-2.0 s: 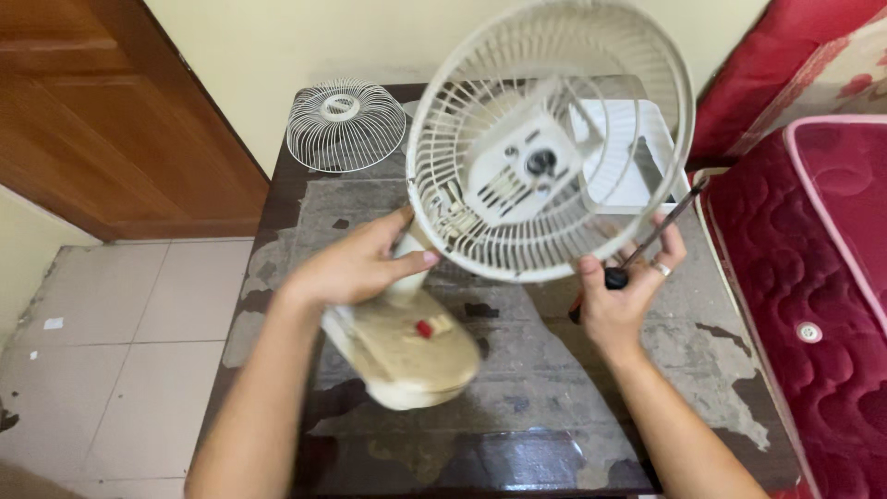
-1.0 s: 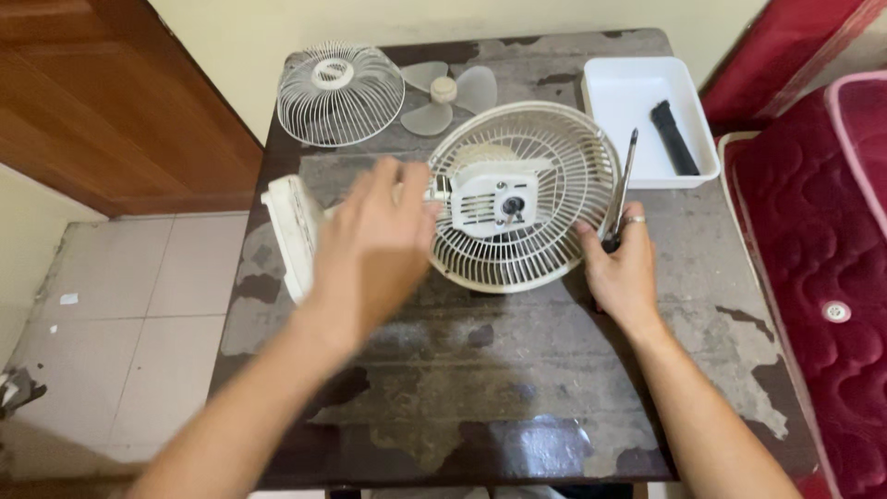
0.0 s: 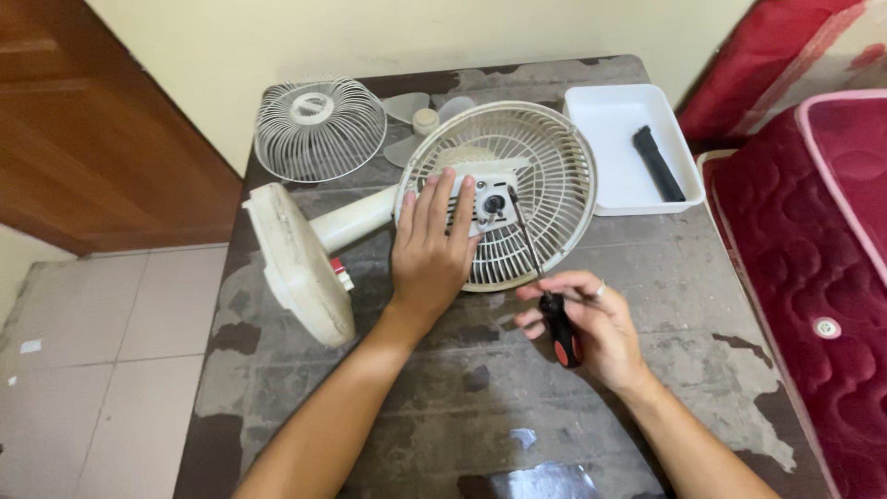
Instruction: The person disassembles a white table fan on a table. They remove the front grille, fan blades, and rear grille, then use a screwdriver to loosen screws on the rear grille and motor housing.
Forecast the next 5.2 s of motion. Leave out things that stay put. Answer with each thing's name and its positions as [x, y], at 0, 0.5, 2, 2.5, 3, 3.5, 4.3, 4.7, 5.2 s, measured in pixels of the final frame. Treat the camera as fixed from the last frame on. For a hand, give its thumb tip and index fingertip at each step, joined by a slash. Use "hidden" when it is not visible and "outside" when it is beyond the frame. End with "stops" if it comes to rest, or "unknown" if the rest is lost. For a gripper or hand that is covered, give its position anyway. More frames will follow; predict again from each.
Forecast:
red and black screwdriver: [545, 291] [592, 350] [539, 284] [521, 279] [502, 289] [508, 285] [516, 278] [512, 273] [502, 279]
small metal screw: [484, 222] [484, 222] [484, 222] [486, 239] [465, 248] [470, 250] [471, 237] [477, 236] [480, 240]
right hand: [563, 303]/[546, 280] [538, 333]/[544, 311] [504, 271]/[549, 277] [519, 316]/[538, 279] [510, 342]/[510, 325] [504, 320]/[510, 304] [517, 301]/[546, 286] [515, 306]/[511, 284] [499, 311]/[525, 309]

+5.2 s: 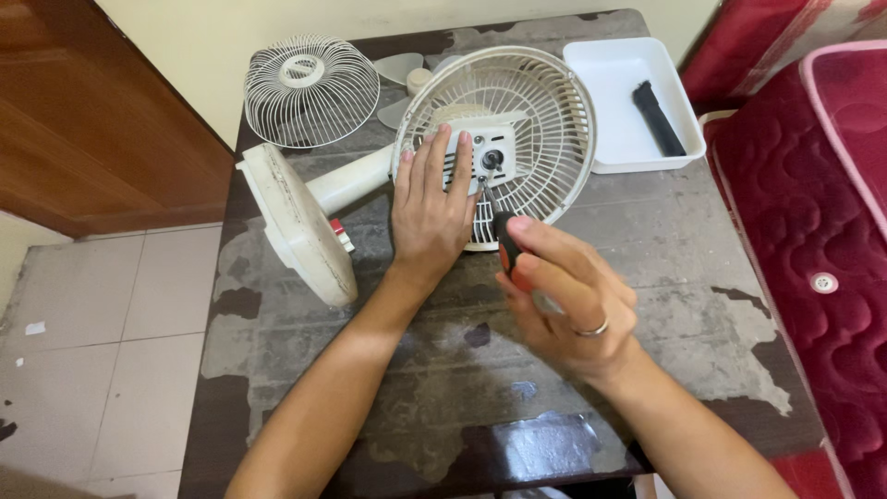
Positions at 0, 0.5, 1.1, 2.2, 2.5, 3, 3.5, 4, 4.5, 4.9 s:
red and black screwdriver: [504, 229] [506, 226] [502, 233] [515, 234] [515, 233] [524, 228] [539, 233] [546, 218] [538, 232] [536, 222]
right hand: [502, 264]/[528, 256] [520, 259]/[514, 260] [499, 269]/[518, 269] [514, 269]/[542, 274] [513, 271]/[544, 269] [521, 265]/[558, 263] [525, 256]/[566, 240] [556, 252]/[598, 233] [521, 263]/[599, 239] [552, 248]/[575, 246]

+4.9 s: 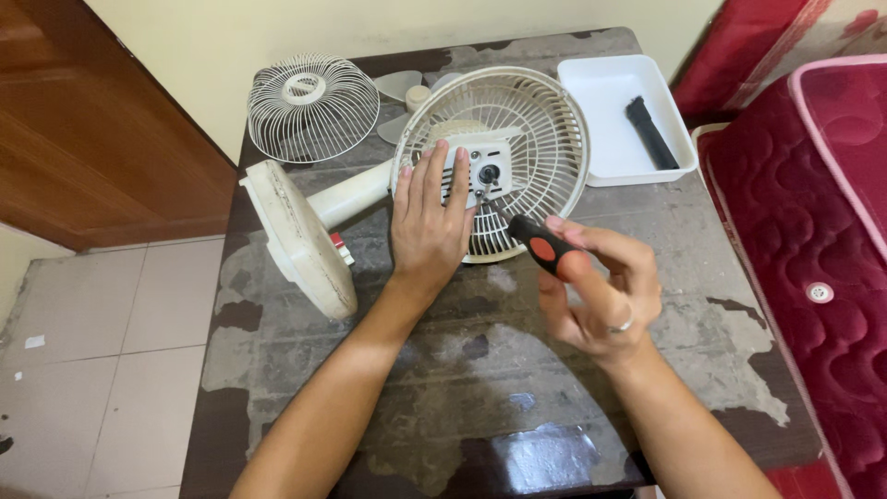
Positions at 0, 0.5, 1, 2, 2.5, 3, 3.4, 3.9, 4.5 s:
red and black screwdriver: [529, 233] [533, 228] [535, 236] [550, 217] [561, 231] [594, 218] [584, 225] [571, 223] [555, 229]
left hand: [474, 212]/[460, 153] [475, 208]/[462, 151] [475, 210]/[462, 151] [473, 209]/[460, 150] [474, 209]/[463, 152] [476, 203]/[486, 186] [479, 208]/[477, 191] [480, 208]/[474, 172] [479, 209]/[475, 173]
right hand: [545, 258]/[567, 257] [541, 255]/[569, 245] [539, 256]/[573, 254] [574, 249]/[600, 227] [568, 245]/[623, 247] [617, 217]/[678, 207] [601, 217]/[654, 202] [577, 235]/[639, 236] [553, 244]/[608, 249]

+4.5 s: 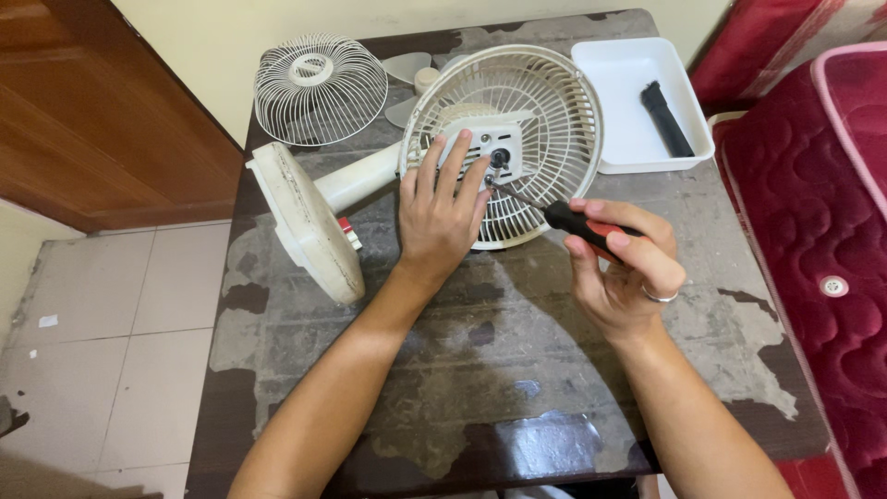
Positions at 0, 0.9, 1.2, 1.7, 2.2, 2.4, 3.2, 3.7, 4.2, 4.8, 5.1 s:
red and black screwdriver: [565, 218] [563, 217] [544, 224] [537, 223] [532, 229] [535, 226] [535, 224] [520, 233] [530, 232] [517, 232] [515, 238]
right hand: [563, 233]/[621, 239] [561, 233]/[614, 241] [542, 244]/[571, 242] [549, 253]/[567, 241] [524, 272]/[547, 268] [541, 263]/[564, 255] [535, 261]/[566, 256] [523, 268]/[546, 271] [522, 271]/[559, 263] [510, 266]/[545, 270] [491, 272]/[517, 274]

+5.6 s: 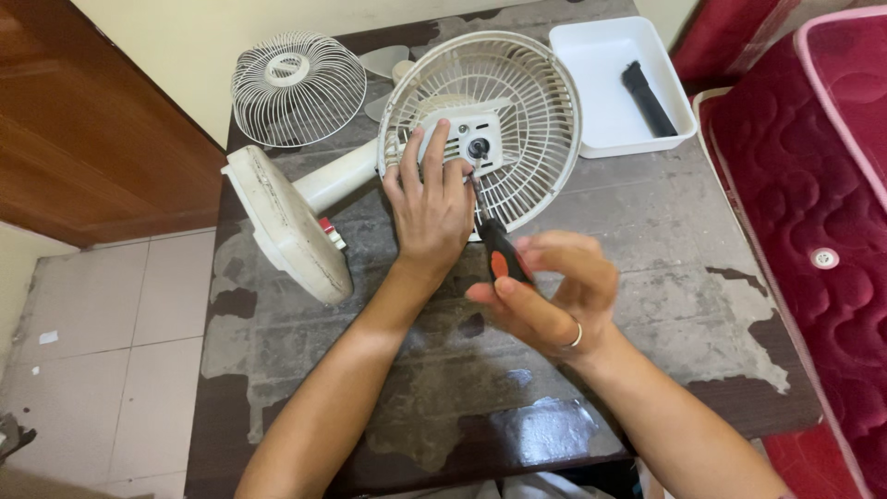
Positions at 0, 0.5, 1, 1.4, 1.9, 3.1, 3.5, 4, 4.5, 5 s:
red and black screwdriver: [495, 238] [509, 231] [502, 234] [504, 230] [504, 230] [516, 217] [522, 212] [527, 217] [531, 211] [523, 216]
right hand: [475, 284]/[503, 283] [505, 277]/[514, 275] [496, 282]/[530, 286] [497, 285]/[515, 283] [507, 271]/[530, 274] [509, 241]/[525, 230] [517, 233]/[543, 220] [522, 237]/[560, 228] [540, 228]/[558, 221] [526, 241]/[580, 234]

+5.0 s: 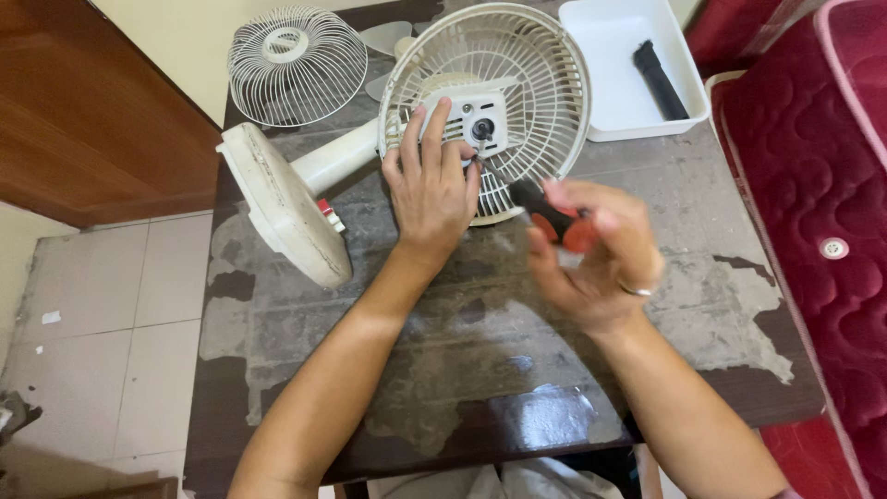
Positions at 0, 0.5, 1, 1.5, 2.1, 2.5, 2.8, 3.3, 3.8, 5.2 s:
red and black screwdriver: [529, 198] [528, 228] [528, 206] [521, 193] [636, 216] [632, 217] [814, 238] [781, 240] [876, 303] [558, 130]
white plastic tray: [635, 67] [635, 67] [635, 67] [635, 67] [635, 67] [635, 67] [644, 66] [644, 56] [688, 131] [678, 169]
small metal screw: [477, 157] [477, 157] [477, 156] [478, 157] [479, 156] [502, 176] [576, 185] hidden hidden hidden
left hand: [477, 167]/[465, 154] [475, 166]/[464, 155] [477, 165]/[465, 154] [477, 165]/[465, 154] [479, 165]/[461, 160] [496, 173]/[484, 173] [576, 184]/[565, 183] [626, 160]/[621, 149] [670, 186]/[674, 173] [449, 162]/[446, 122]
right hand: [532, 224]/[590, 217] [512, 251]/[566, 249] [540, 249]/[583, 222] [553, 247]/[575, 198] [761, 200]/[763, 204] [693, 137]/[703, 159] [644, 145]/[659, 109] [650, 138]/[646, 124] [709, 220]/[702, 208] [582, 153]/[635, 156]

